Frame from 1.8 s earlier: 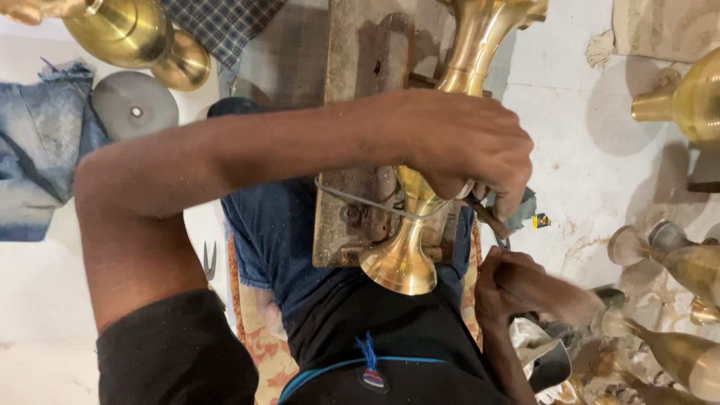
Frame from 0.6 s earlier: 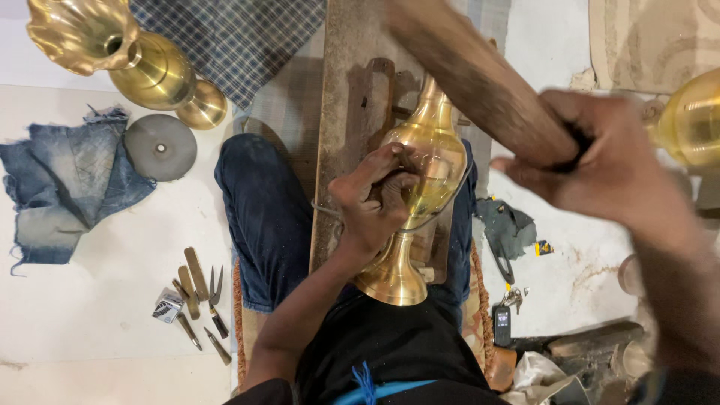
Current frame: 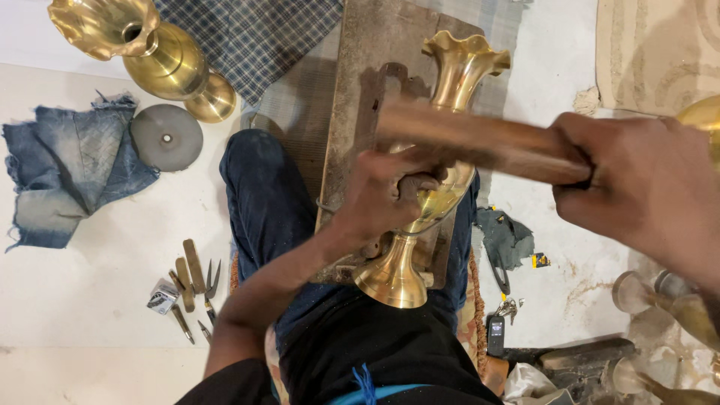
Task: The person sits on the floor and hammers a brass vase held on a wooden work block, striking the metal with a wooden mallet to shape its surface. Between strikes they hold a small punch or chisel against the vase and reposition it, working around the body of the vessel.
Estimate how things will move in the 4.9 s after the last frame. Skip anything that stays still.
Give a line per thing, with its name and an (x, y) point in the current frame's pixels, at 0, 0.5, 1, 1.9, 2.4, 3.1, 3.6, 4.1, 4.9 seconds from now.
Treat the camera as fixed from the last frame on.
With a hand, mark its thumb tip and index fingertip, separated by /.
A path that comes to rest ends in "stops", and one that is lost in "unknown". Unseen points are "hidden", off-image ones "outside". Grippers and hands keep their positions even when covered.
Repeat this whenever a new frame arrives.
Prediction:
wooden mallet stick: (529, 152) (548, 224) (542, 292) (508, 274) (520, 300) (559, 293) (509, 213) (527, 148) (545, 226)
small metal chisel: (430, 169) (454, 186) (470, 213) (481, 210) (464, 219) (458, 205) (413, 176) (411, 173) (449, 193)
left hand: (423, 191)/(444, 161) (439, 186)/(468, 178) (441, 194)/(479, 216) (446, 182)/(488, 204) (445, 200)/(467, 213) (420, 188)/(470, 201) (402, 177)/(411, 159) (393, 177)/(409, 157) (423, 206)/(461, 182)
right hand: (563, 190)/(572, 167) (549, 251)/(566, 243) (513, 278)/(532, 268) (465, 282)/(476, 281) (470, 289)/(494, 283) (495, 302)/(522, 276) (496, 249)/(523, 198) (558, 201)/(504, 129) (518, 260)/(538, 210)

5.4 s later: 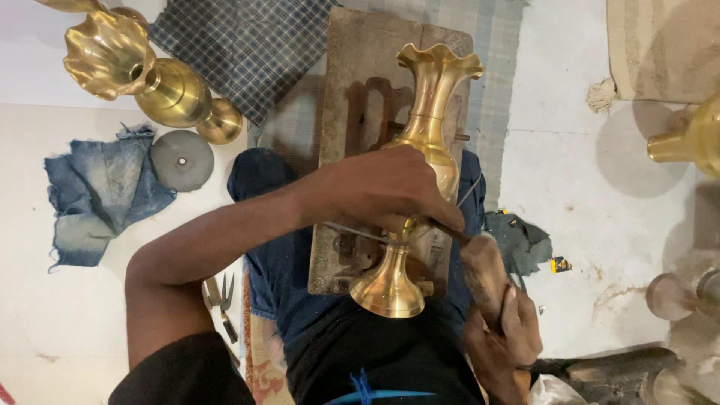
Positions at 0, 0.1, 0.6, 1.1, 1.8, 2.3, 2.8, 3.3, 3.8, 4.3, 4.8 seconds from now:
wooden mallet stick: (488, 283) (490, 287) (490, 242) (490, 198) (519, 199) (465, 201) (509, 202) (471, 238) (514, 211) (520, 205) (502, 237)
small metal chisel: (446, 230) (448, 232) (388, 196) hidden hidden hidden hidden (403, 192) (391, 194) (408, 183) (423, 188)
left hand: (422, 215)/(462, 232) (420, 215)/(461, 233) (389, 201)/(399, 198) (393, 203)/(389, 191) (397, 220)/(389, 190) (380, 210)/(382, 210) (393, 210)/(405, 188) (392, 210)/(412, 172) (384, 215)/(389, 178) (390, 220)/(410, 178) (381, 217)/(419, 180)
right hand: (489, 299)/(510, 293) (477, 299)/(509, 286) (466, 272)/(494, 234) (513, 240)/(478, 177) (521, 230)/(459, 173) (494, 224)/(405, 180) (509, 235)/(464, 168) (461, 268)/(483, 222) (506, 240)/(518, 177) (522, 247)/(515, 183) (499, 273)/(515, 220)

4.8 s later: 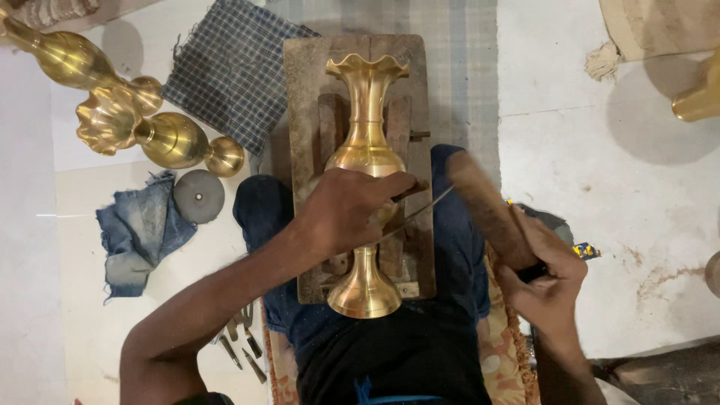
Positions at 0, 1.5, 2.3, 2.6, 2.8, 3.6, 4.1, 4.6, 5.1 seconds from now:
wooden mallet stick: (501, 228) (447, 271) (461, 272) (478, 272) (483, 269) (537, 284) (471, 246) (527, 263) (499, 188)
small metal chisel: (409, 190) (411, 230) (416, 221) (415, 220) (416, 217) (386, 187) (417, 204) (425, 209) (407, 191)
left hand: (373, 223)/(404, 182) (377, 217)/(425, 222) (380, 209)/(431, 216) (380, 210)/(433, 213) (372, 212)/(433, 212) (363, 215)/(396, 169) (378, 199)/(434, 194) (382, 196)/(437, 203) (387, 208)/(412, 180)
right hand: (505, 268)/(511, 210) (439, 284)/(468, 248) (442, 282)/(470, 256) (444, 282)/(469, 253) (451, 289)/(472, 257) (473, 287)/(504, 260) (455, 282)/(478, 240) (491, 284)/(521, 247) (513, 237)/(507, 169)

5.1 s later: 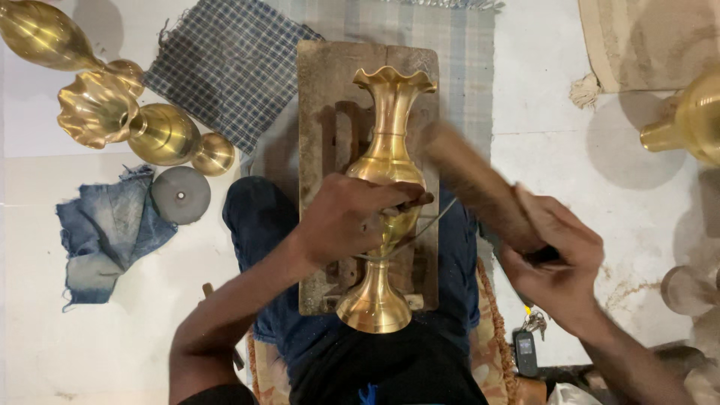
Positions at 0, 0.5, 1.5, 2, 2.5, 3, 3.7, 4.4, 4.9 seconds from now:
wooden mallet stick: (501, 205) (469, 170) (422, 171) (471, 183) (478, 208) (475, 241) (450, 270) (483, 283) (493, 253)
small metal chisel: (412, 202) (376, 195) hidden hidden (403, 209) (404, 218) (408, 184) (428, 219) (423, 208)
left hand: (390, 218)/(419, 193) (368, 215)/(377, 188) (365, 210)/(370, 199) (383, 227)/(395, 189) (378, 228)/(415, 197) (389, 232)/(424, 212) (399, 206)/(422, 175) (393, 205)/(443, 220) (389, 215)/(440, 202)
right hand: (510, 251)/(511, 188) (507, 210)/(463, 141) (472, 209)/(374, 156) (494, 206)/(455, 141) (492, 242)/(490, 182) (494, 282)/(515, 230) (434, 307)/(455, 269) (455, 308)/(487, 274) (488, 282)/(511, 240)

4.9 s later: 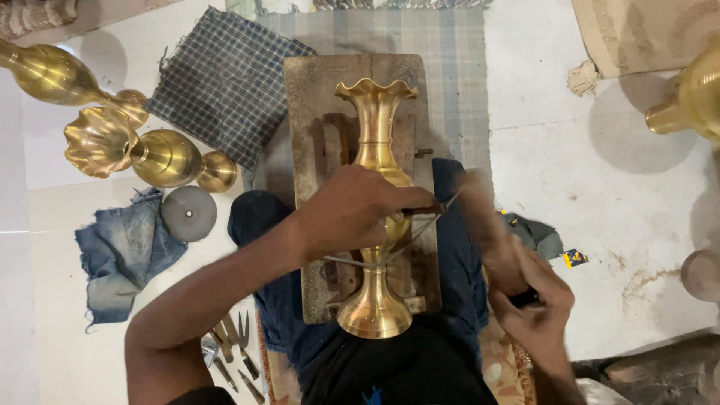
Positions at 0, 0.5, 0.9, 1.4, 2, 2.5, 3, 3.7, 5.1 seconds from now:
wooden mallet stick: (497, 250) (517, 184) (494, 171) (462, 184) (464, 177) (485, 169) (484, 230) (447, 270) (509, 182)
small metal chisel: (421, 210) (393, 194) (356, 197) hidden hidden (403, 198) (407, 207) (420, 215) (407, 184)
left hand: (387, 219)/(436, 203) (377, 222)/(397, 180) (371, 212)/(375, 200) (370, 211)/(364, 200) (385, 227)/(396, 182) (379, 228)/(406, 189) (387, 225)/(414, 193) (391, 207)/(432, 208) (381, 206)/(411, 175)
right hand: (495, 280)/(515, 236) (524, 230)/(503, 160) (530, 206)/(454, 148) (484, 210)/(386, 171) (487, 200)/(447, 131) (494, 213)/(476, 146) (502, 267)/(506, 206) (439, 302)/(463, 262) (514, 228)/(517, 161)

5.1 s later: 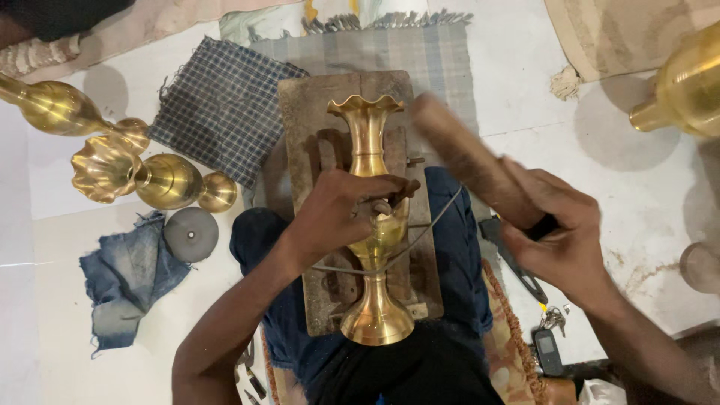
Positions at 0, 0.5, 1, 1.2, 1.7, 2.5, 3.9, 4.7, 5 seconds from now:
wooden mallet stick: (501, 186) (474, 168) (414, 159) (415, 161) (394, 164) (463, 172) (503, 187) (479, 138) (423, 128)
small metal chisel: (403, 192) (375, 199) (368, 199) (367, 202) (363, 206) (377, 198) (385, 181) (362, 192) (365, 195)
left hand: (378, 216)/(406, 184) (374, 221)/(380, 188) (370, 222)/(368, 190) (367, 221)/(367, 192) (371, 214)/(369, 196) (375, 223)/(380, 193) (377, 206)/(399, 168) (368, 205)/(366, 196) (366, 216)/(372, 195)
right hand: (509, 230)/(507, 164) (500, 192)/(445, 133) (460, 195)/(379, 130) (452, 194)/(368, 133) (445, 185)/(374, 149) (485, 196)/(435, 142) (518, 217)/(498, 151) (494, 157)/(412, 117) (482, 158)/(385, 112)

